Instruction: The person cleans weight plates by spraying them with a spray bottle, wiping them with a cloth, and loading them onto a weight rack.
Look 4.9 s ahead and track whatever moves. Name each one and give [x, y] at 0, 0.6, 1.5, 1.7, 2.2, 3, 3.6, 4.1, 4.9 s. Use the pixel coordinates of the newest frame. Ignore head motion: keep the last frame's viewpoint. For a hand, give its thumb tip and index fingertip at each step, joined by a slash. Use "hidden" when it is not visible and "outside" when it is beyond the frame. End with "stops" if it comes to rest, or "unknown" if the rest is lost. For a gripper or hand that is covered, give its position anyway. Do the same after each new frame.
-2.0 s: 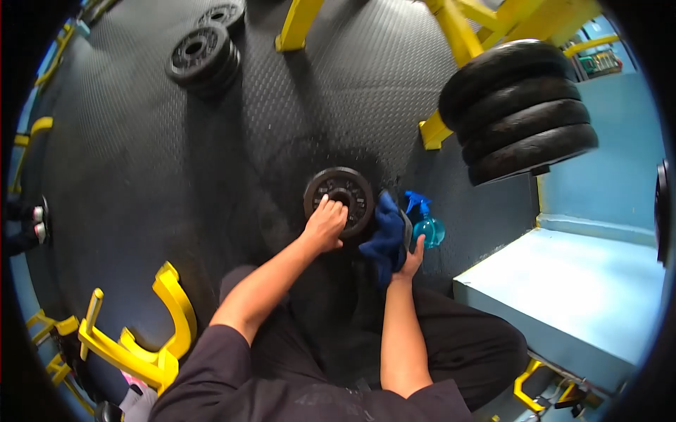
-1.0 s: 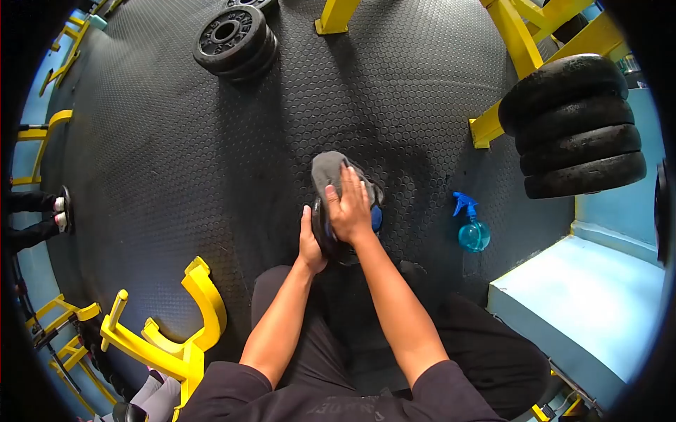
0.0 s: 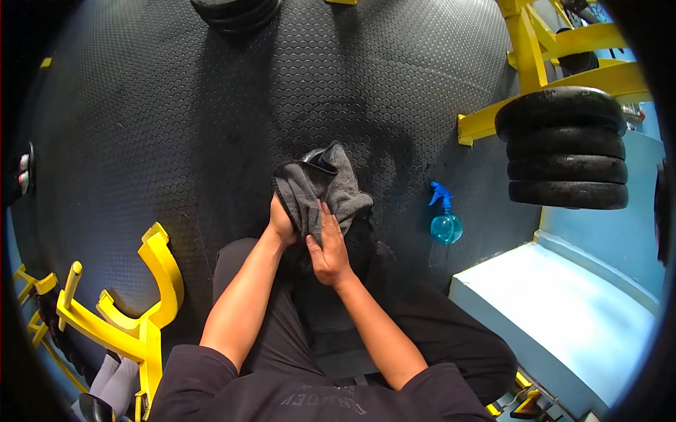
gray and blue cloth: [321, 190] [371, 183] hidden hidden [368, 179] stops
left hand: [279, 178]/[311, 177] [325, 220]/[330, 210] unknown
right hand: [308, 239]/[318, 205] [381, 225]/[396, 211] unknown

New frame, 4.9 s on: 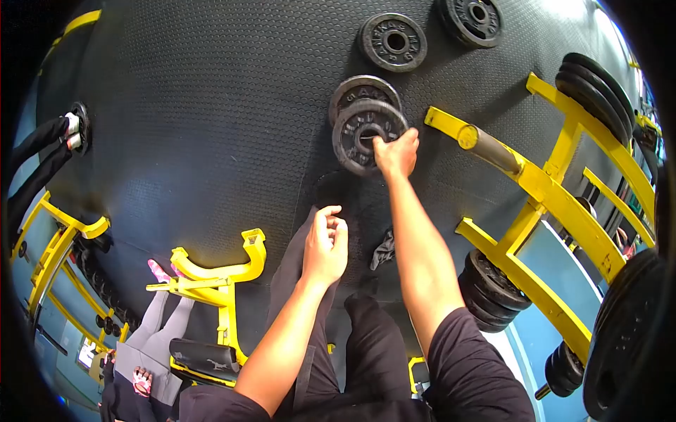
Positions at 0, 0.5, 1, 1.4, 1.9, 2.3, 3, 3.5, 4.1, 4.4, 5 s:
black weight plate: [370, 137] [392, 287] [387, 301] [367, 260] [351, 242] [351, 238] [351, 250] stops
blue spray bottle: [424, 271] [424, 271] [424, 271] [424, 271] [424, 271] [419, 269] [356, 299] [351, 296] [342, 292] stops
left hand: [343, 226]/[338, 210] [376, 304]/[370, 290] [379, 308]/[368, 296] [358, 270]/[348, 262] [339, 250]/[331, 244] [339, 248]/[328, 241] [353, 284]/[358, 279] [331, 270]/[334, 258] [320, 263]/[322, 247] stops
right hand: [378, 140]/[408, 134] [399, 293]/[420, 287] [396, 306]/[413, 293] [373, 267]/[385, 255] [357, 247]/[370, 239] [415, 260]/[437, 260] [358, 290]/[373, 288] [349, 283]/[351, 277] [340, 278]/[344, 275] [340, 276]/[342, 272] [348, 279]/[350, 277]

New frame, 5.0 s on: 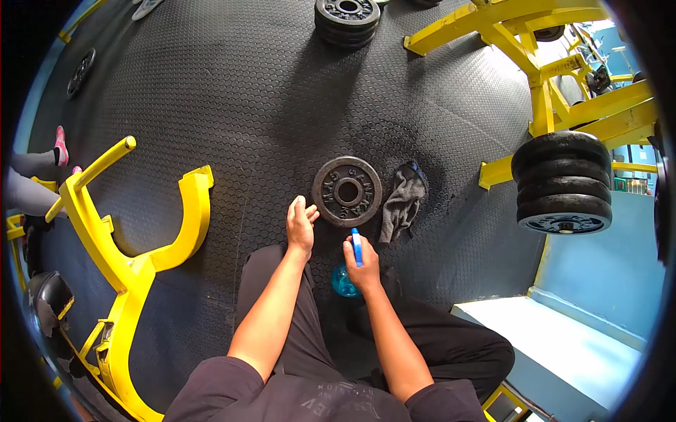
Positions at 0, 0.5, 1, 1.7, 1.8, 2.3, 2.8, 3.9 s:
gray and blue cloth: [404, 199] [404, 199] [404, 199] [392, 200] [386, 199] [382, 201] [365, 189] [353, 198]
blue spray bottle: [348, 270] [360, 266] [434, 251] [428, 249] stops
left hand: [297, 197]/[298, 195] [300, 197]/[300, 197] [305, 202]/[302, 199] [338, 218]/[334, 195] [370, 223]/[371, 193] [359, 232]/[351, 229] [306, 198]/[305, 199] [294, 188]/[290, 189]
right hand: [349, 243]/[351, 242] [362, 237]/[365, 243] [431, 231]/[447, 223] [402, 192]/[404, 182] [399, 205]/[395, 198] [359, 223]/[377, 202] [336, 179]/[366, 161] [320, 222]/[323, 198]

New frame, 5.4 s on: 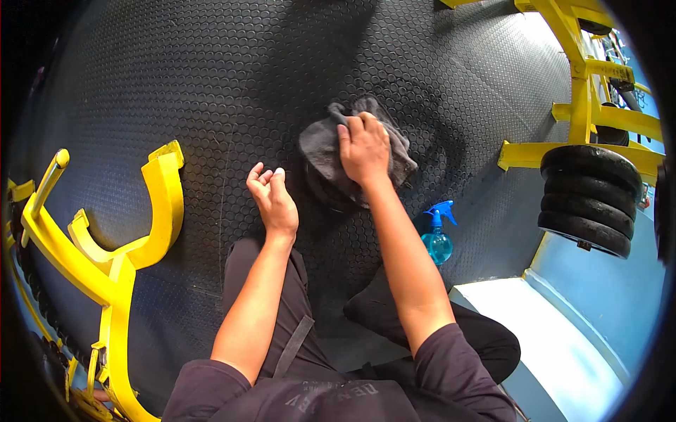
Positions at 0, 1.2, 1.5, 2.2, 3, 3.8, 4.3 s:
black weight plate: [333, 188] [333, 188] [333, 188] [333, 188] [375, 204] [314, 241] [326, 186]
gray and blue cloth: [354, 151] [365, 146] [350, 155] [408, 213] [437, 245] [334, 178] [358, 187]
left hand: [274, 169]/[259, 164] [285, 171]/[264, 165] [280, 172]/[261, 166] [362, 217]/[357, 181] [369, 198]/[380, 196] [291, 173]/[314, 163] [285, 163]/[326, 158]
right hand: [341, 130]/[348, 119] [315, 137]/[329, 122] [304, 183]/[301, 163] [431, 225]/[435, 219] [410, 278]/[406, 252] [283, 203]/[285, 187] [351, 189]/[366, 166]

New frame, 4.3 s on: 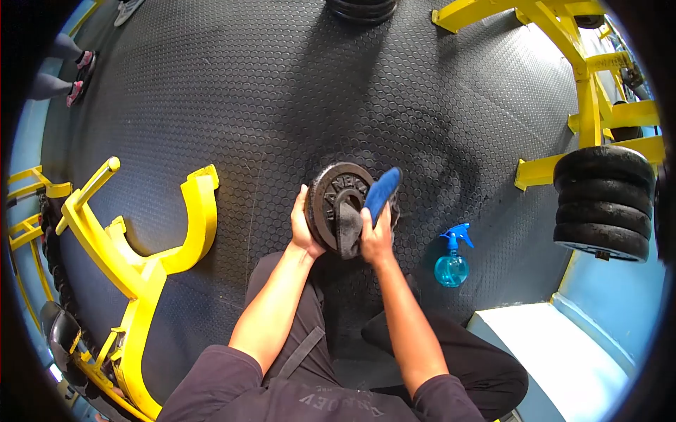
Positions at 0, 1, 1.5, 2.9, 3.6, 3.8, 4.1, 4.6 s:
black weight plate: [340, 207] [346, 207] [343, 207] [353, 217] hidden hidden hidden hidden
gray and blue cloth: [370, 209] [350, 227] [375, 209] hidden [384, 247] stops
left hand: [304, 186]/[339, 182] [305, 188]/[333, 186] [307, 188]/[340, 187] [346, 235]/[353, 229] unknown
right hand: [364, 211]/[379, 191] [325, 265]/[334, 227] [357, 207]/[374, 179] [422, 305]/[433, 278] unknown

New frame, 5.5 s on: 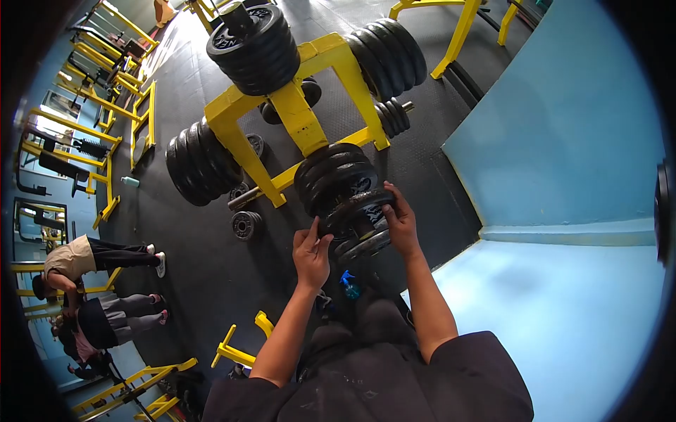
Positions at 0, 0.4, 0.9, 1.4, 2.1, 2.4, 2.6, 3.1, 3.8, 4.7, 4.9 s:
black weight plate: [358, 212] [349, 198] [346, 196] [339, 206] [339, 206] [339, 206] [339, 206] [339, 206] [339, 206] hidden hidden
black weight plate: [243, 225] [243, 225] [243, 225] [243, 225] [243, 225] [242, 226] [242, 226] [250, 239] [314, 311] [301, 303] [296, 297]
left hand: [332, 237]/[319, 221] [322, 225]/[289, 206] [321, 223]/[288, 206] [282, 279]/[281, 271] [225, 251]/[226, 249] [228, 246]/[229, 246] [226, 245]/[228, 244] [233, 252]/[234, 251] [292, 314]/[286, 308] [297, 308]/[291, 306] [294, 304]/[285, 302]

